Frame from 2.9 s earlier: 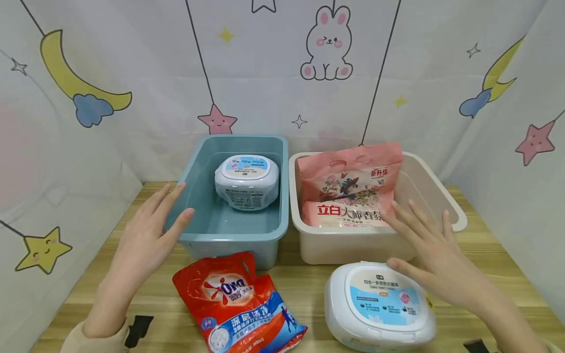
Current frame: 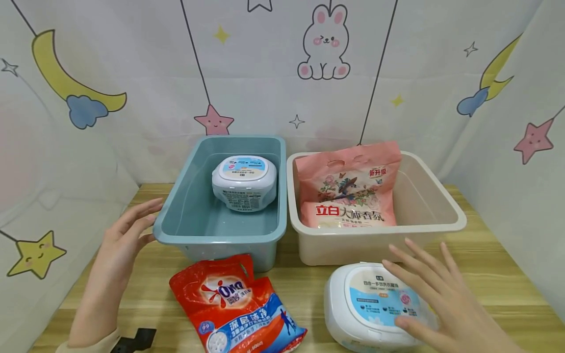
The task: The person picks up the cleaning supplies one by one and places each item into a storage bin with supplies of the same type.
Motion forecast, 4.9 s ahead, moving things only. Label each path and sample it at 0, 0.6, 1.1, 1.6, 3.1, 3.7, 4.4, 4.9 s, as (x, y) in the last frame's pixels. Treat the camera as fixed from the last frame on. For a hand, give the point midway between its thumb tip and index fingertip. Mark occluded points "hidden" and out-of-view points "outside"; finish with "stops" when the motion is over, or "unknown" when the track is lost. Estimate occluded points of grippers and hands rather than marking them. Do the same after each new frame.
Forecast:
right hand: (381, 288) (378, 295) (374, 300) (376, 301) (367, 312) (363, 313) stops

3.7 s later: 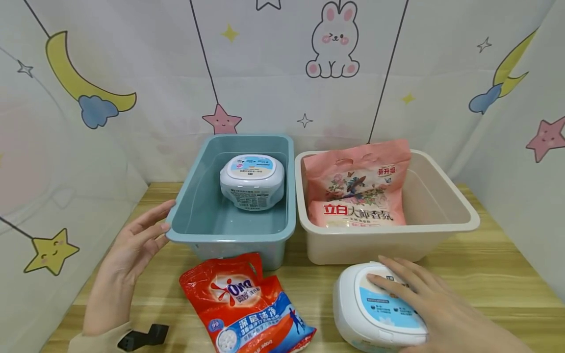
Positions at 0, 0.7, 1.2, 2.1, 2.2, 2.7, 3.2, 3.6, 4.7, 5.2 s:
large white laundry pod box with blue label: (388, 308) (388, 309) (389, 308) (387, 305) (388, 305) (388, 303) (388, 300) (387, 297) (381, 290) (378, 287)
right hand: (374, 313) (372, 312) (372, 312) (373, 308) (373, 307) (371, 305) (370, 305) (369, 303) (364, 298) (362, 295)

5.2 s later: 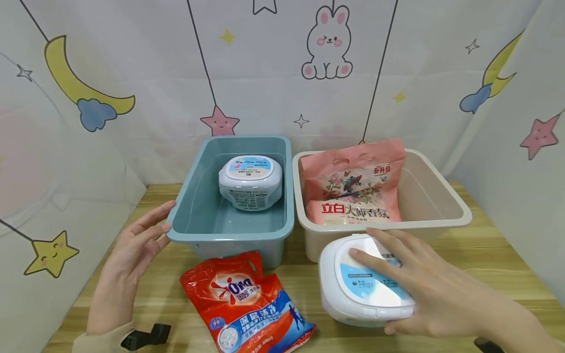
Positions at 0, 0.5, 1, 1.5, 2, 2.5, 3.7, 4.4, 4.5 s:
large white laundry pod box with blue label: (375, 280) (371, 277) (368, 275) (364, 273) (361, 271) (356, 267) (347, 260) (341, 254) (339, 251)
right hand: (360, 288) (356, 286) (355, 284) (351, 283) (349, 281) (347, 275) (338, 270) (333, 265) (332, 263)

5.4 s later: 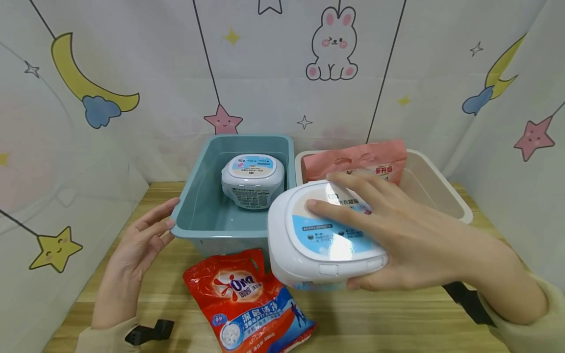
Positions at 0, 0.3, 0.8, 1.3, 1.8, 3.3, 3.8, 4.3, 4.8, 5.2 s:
large white laundry pod box with blue label: (330, 234) (326, 228) (317, 217) (305, 202) (293, 189) (264, 179) (255, 179) (248, 182) stops
right hand: (324, 245) (321, 240) (311, 227) (300, 209) (285, 193) (249, 174) (239, 172) (232, 175) stops

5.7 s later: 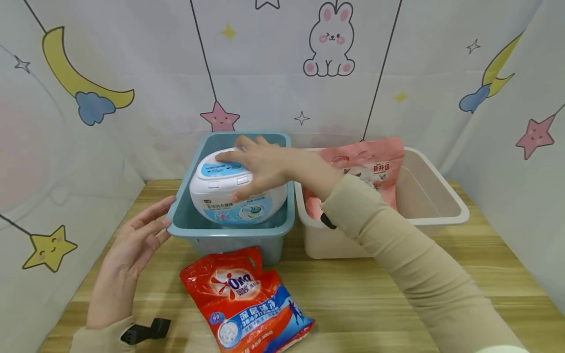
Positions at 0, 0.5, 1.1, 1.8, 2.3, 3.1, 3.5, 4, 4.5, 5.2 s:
large white laundry pod box with blue label: (238, 186) (236, 191) (240, 195) (238, 200) (238, 203) (240, 206) (238, 208) (238, 209) stops
right hand: (221, 178) (218, 184) (220, 187) (218, 194) (217, 196) (220, 198) (220, 198) (221, 201) stops

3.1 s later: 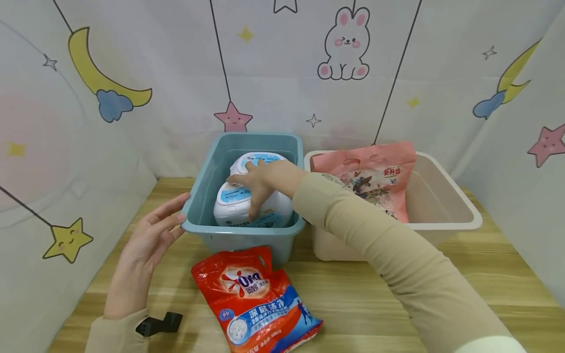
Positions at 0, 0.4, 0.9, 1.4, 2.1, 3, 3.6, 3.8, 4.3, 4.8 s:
right hand: (234, 197) (234, 197) (235, 200) (236, 203) (238, 202) (245, 195) (247, 189) (249, 188) (252, 182) (257, 184)

